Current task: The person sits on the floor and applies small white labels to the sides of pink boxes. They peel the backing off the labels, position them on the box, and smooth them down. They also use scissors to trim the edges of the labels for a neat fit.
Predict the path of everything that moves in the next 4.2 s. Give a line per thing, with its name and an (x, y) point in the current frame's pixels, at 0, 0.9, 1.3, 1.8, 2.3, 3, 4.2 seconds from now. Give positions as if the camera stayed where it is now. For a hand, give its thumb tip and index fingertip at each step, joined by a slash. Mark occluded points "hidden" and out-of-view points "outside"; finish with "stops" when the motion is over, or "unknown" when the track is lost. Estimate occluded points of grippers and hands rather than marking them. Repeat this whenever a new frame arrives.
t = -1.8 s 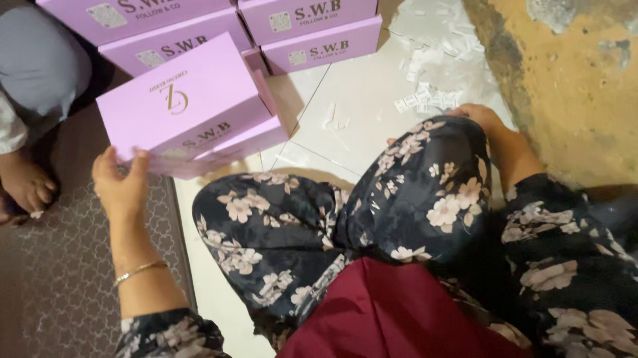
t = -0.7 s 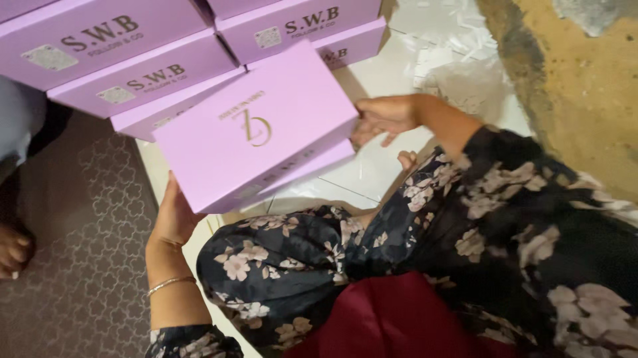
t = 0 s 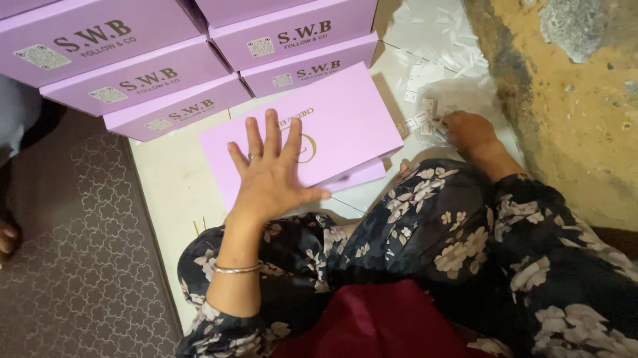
pink shoe box with gold logo: (301, 139) (282, 157) stops
white printed label: hidden (413, 128) (420, 120) (424, 77) (276, 92) (255, 107) (270, 126)
left hand: (325, 195)/(295, 116) (287, 214)/(278, 137) (288, 216)/(279, 140) (296, 220)/(277, 144) (258, 125)/(252, 111) (224, 126)/(231, 104) (272, 127)/(270, 118)
right hand: (442, 127)/(439, 123) (412, 135)/(407, 117) (408, 129)/(414, 115) (422, 87)/(425, 79) (285, 89)/(278, 83) (290, 96)/(291, 96) (295, 71)/(288, 90)

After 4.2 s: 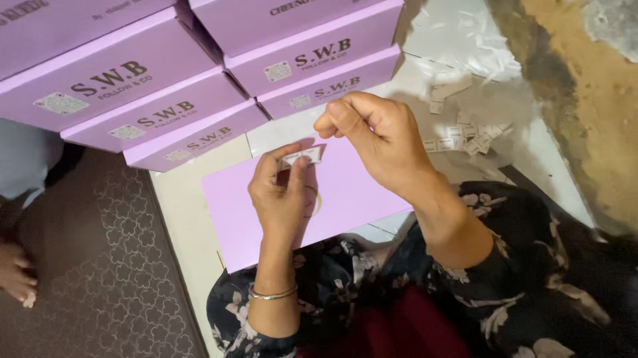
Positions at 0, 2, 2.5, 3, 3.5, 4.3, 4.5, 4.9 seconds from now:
white printed label: (299, 158) (261, 218) (264, 190) (282, 155) (308, 150) (253, 157) (259, 168) (249, 186)
yellow-handled scissors: hidden hidden hidden outside (620, 243) (385, 78) (368, 97) (336, 132)
left hand: (301, 160)/(298, 150) (265, 216)/(254, 215) (274, 191)/(266, 184) (286, 160)/(279, 151) (315, 142)/(307, 120) (203, 168)/(215, 133) (231, 194)/(249, 140) (280, 179)/(278, 168)

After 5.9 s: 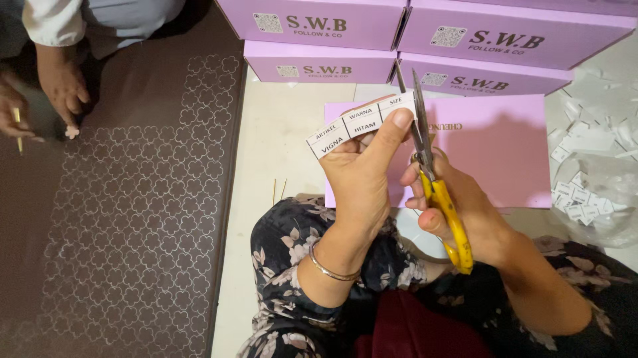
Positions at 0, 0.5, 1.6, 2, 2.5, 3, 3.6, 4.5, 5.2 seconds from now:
white printed label: (362, 122) (366, 125) (365, 129) (383, 125) (455, 170) (425, 153) (393, 135) (373, 138) (375, 139)
yellow-handled scissors: (427, 169) (429, 167) (433, 168) (481, 150) (550, 146) (546, 140) (513, 141) (444, 175) (446, 176)
left hand: (400, 118)/(397, 111) (405, 120)/(401, 108) (406, 124)/(402, 117) (419, 143)/(423, 128) (436, 203)/(427, 205) (435, 168)/(439, 149) (433, 135)/(433, 112) (415, 130)/(403, 107) (418, 131)/(405, 111)
right hand: (423, 221)/(407, 179) (434, 223)/(412, 184) (431, 218)/(421, 193) (461, 210)/(440, 172) (471, 171)/(503, 153) (466, 159)/(498, 145) (462, 169)/(465, 146) (420, 207)/(421, 183) (423, 206)/(431, 193)

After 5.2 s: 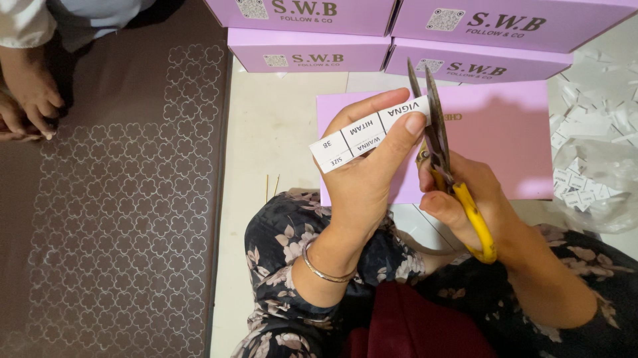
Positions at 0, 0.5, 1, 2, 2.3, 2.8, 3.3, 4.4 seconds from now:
white printed label: (369, 132) (369, 131) (369, 131) (430, 149) (468, 166) (456, 159) (382, 103) (394, 116)
yellow-handled scissors: (444, 169) (444, 167) (444, 167) (590, 112) (581, 141) (576, 116) (482, 159) (470, 165)
left hand: (414, 123)/(400, 102) (414, 121)/(402, 101) (415, 120)/(403, 100) (473, 166)/(460, 134) (436, 172)/(447, 160) (453, 184)/(458, 167) (404, 119)/(394, 92) (419, 138)/(402, 94)
right hand: (420, 201)/(428, 186) (424, 201)/(431, 190) (425, 199)/(433, 191) (499, 157)/(522, 136) (509, 157)/(515, 146) (497, 141)/(506, 119) (448, 184)/(455, 167) (460, 197)/(447, 180)

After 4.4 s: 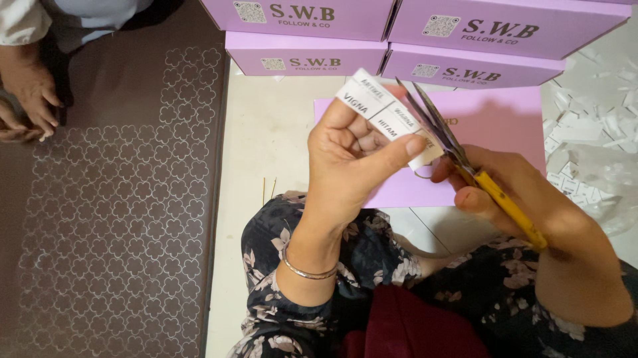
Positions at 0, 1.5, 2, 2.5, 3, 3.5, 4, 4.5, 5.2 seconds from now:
white printed label: (391, 117) (377, 100) (379, 100) (378, 99) (374, 100) (374, 102) (374, 101) (375, 96) (371, 101)
yellow-handled scissors: (467, 167) (458, 171) (453, 173) (450, 174) (447, 174) (447, 175) (447, 174) (447, 171) (445, 177)
left hand: (416, 139)/(398, 96) (404, 129)/(385, 94) (401, 127)/(366, 77) (399, 127)/(366, 76) (397, 130)/(364, 80) (398, 131)/(365, 84) (396, 129)/(366, 83) (389, 121)/(378, 99) (372, 109)/(373, 126)
right hand: (457, 199)/(443, 182) (460, 202)/(433, 185) (455, 206)/(431, 190) (458, 207)/(436, 193) (451, 211)/(442, 198) (443, 212)/(440, 197) (437, 212)/(447, 197) (437, 210)/(450, 198) (428, 215)/(444, 200)

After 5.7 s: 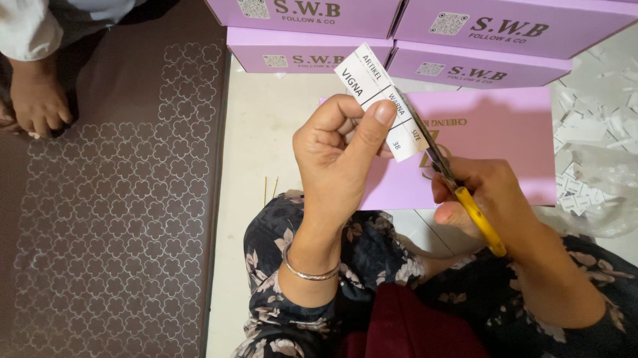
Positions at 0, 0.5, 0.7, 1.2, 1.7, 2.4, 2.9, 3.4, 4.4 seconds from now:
white printed label: (381, 102) (382, 104) (383, 105) (389, 108) (399, 114) (411, 118) (421, 121) (434, 126) (383, 95)
yellow-handled scissors: (449, 177) (446, 180) (446, 180) (449, 182) (451, 180) (455, 181) (458, 176) (467, 172) (626, 87)
left hand: (384, 109)/(386, 125) (384, 112)/(385, 122) (386, 112)/(387, 124) (392, 115)/(392, 127) (401, 123)/(401, 131) (412, 126)/(412, 134) (421, 131)/(421, 136) (428, 135)/(429, 142) (385, 101)/(392, 94)
right hand: (433, 217)/(444, 197) (438, 222)/(436, 199) (436, 221)/(436, 199) (446, 221)/(434, 196) (450, 222)/(430, 195) (452, 217)/(433, 196) (462, 213)/(436, 193) (459, 205)/(435, 188) (563, 127)/(569, 128)

